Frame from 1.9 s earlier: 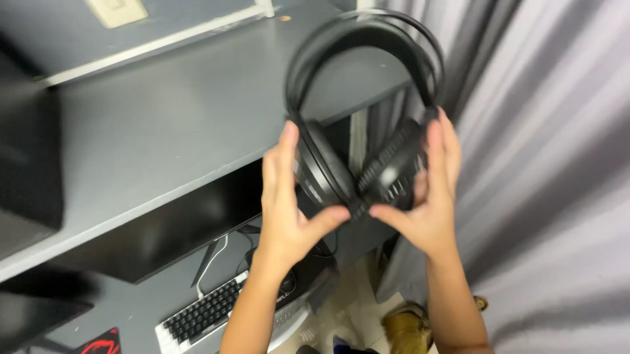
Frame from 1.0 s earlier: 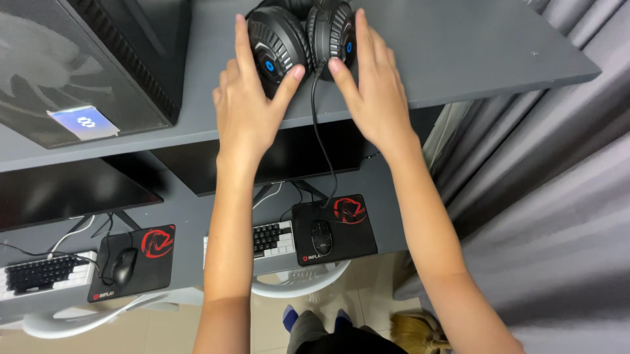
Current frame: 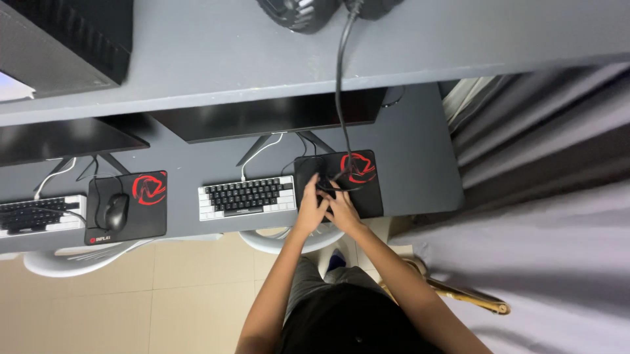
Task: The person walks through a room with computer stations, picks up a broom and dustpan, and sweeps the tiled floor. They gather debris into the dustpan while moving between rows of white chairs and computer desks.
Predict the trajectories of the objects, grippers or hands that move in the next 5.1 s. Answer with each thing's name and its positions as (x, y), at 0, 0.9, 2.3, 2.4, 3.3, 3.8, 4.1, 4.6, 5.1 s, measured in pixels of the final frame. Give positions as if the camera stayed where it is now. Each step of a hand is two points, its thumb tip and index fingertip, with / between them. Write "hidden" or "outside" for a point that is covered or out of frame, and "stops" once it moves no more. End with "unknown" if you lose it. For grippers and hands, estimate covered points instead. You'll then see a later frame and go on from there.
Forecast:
left hand: (326, 198)/(315, 174) (305, 229)/(307, 218) outside outside outside outside outside outside outside
right hand: (325, 213)/(319, 191) (312, 232)/(313, 205) outside outside outside outside outside outside outside

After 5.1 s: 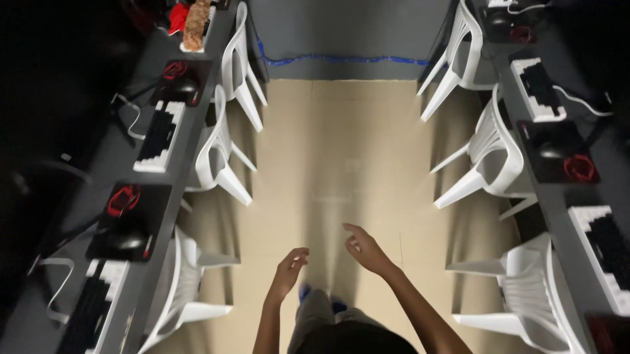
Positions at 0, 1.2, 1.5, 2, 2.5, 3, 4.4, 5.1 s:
left hand: (304, 257)/(307, 251) (391, 311)/(396, 318) (393, 348)/outside (378, 300)/(373, 309) outside outside unknown
right hand: (346, 243)/(345, 225) (376, 339)/(400, 344) outside (338, 292)/(341, 314) outside outside unknown

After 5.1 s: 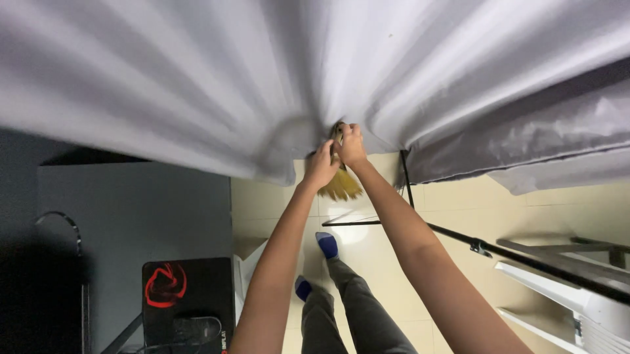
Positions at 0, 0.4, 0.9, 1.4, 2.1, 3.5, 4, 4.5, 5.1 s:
straw broom with yellow handle: (341, 177) (338, 182) (334, 187) (330, 193) (320, 227) (309, 228) (332, 310) (269, 310) (332, 326)
brown long-handled dustpan: (315, 160) (317, 161) (317, 170) (300, 178) (305, 271) (311, 306) (320, 318) (329, 329) (334, 334)
left hand: (339, 159)/(332, 140) (337, 161)/(332, 132) (326, 196)/(330, 181) (302, 228)/(302, 223) (312, 350)/(305, 344) outside outside outside outside
right hand: (335, 144)/(340, 126) (337, 152)/(343, 140) (328, 204)/(330, 183) (359, 227)/(365, 235) (387, 276)/(386, 264) (373, 265)/(362, 257) (385, 344)/(369, 340) (314, 339)/(306, 334) outside

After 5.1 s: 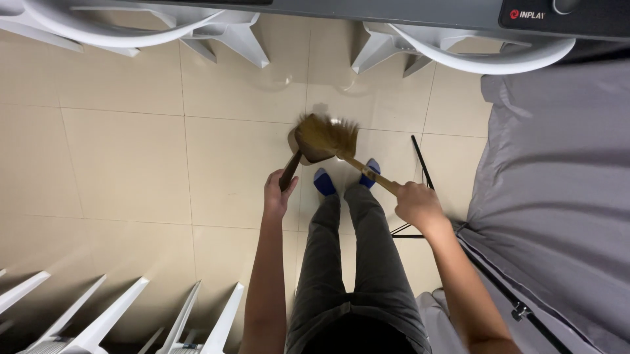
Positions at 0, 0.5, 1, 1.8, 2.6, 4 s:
straw broom with yellow handle: (346, 155) (353, 146) (351, 137) (330, 141) (346, 138) (323, 47)
brown long-handled dustpan: (303, 149) (306, 146) (296, 150) (292, 151) (292, 148) (280, 124)
left hand: (279, 172)/(285, 171) (283, 174)/(288, 172) (284, 164)/(289, 166) (277, 164)/(280, 163) (278, 161)/(281, 161) (265, 162)/(268, 156)
right hand: (404, 201)/(392, 185) (391, 187)/(388, 179) (397, 189)/(394, 179) (379, 192)/(375, 180) (388, 187)/(386, 178) (364, 117)/(363, 98)

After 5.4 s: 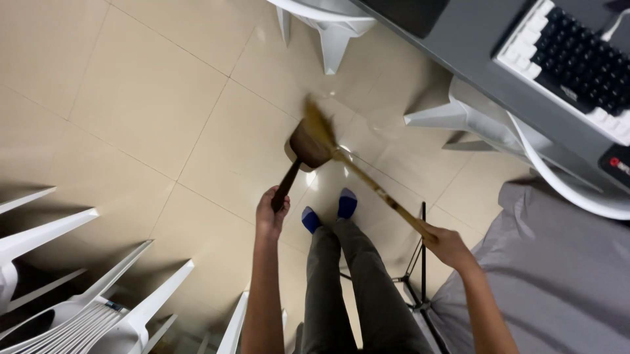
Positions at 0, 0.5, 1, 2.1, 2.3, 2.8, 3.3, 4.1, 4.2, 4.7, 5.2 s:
straw broom with yellow handle: (345, 159) (398, 192) (348, 216) (390, 288) (376, 288) (351, 292) (315, 285) (330, 342) (310, 326) outside (263, 302)
brown long-handled dustpan: (303, 152) (301, 174) (305, 180) (338, 228) (351, 236) (356, 252) (332, 268) (308, 319) (308, 321) (304, 322) (289, 307)
left hand: (270, 191)/(277, 187) (269, 195)/(274, 196) (255, 191)/(260, 190) (287, 222)/(290, 224) (305, 224)/(306, 226) (320, 230)/(321, 232) (324, 253)/(325, 253) (289, 295)/(289, 297) (289, 297)/(289, 299) (287, 296)/(284, 298) (284, 287)/(281, 287)
right hand: (423, 240)/(419, 219) (394, 244)/(400, 231) (376, 317)/(379, 291) outside/(357, 341) (344, 322)/(349, 313) outside (267, 344)/(280, 332) (294, 347)/(291, 346) (268, 330)/(267, 328) outside (199, 338)/(218, 329)

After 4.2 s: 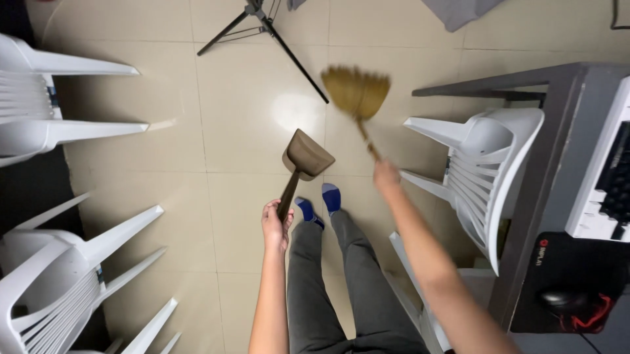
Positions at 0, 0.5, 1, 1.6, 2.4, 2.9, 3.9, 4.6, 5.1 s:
straw broom with yellow handle: (359, 120) (380, 146) (331, 199) (390, 191) (308, 182) (251, 258) (218, 283) (169, 246) (172, 332)
brown long-handled dustpan: (304, 161) (304, 166) (296, 190) (286, 216) (245, 234) (224, 254) (204, 310) (180, 348) outside
left hand: (273, 204)/(279, 200) (269, 210)/(276, 208) (267, 213)/(273, 212) (237, 261)/(244, 255) (218, 289)/(224, 283) (214, 297)/(218, 292) (202, 350)/(206, 343) outside outside
right hand: (379, 168)/(381, 167) (433, 231)/(430, 207) (387, 248)/(378, 229) (395, 251)/(399, 239) (355, 237)/(350, 217) (314, 266)/(303, 252) (253, 263)/(250, 261) (212, 248)/(210, 242) (209, 325)/(201, 314)

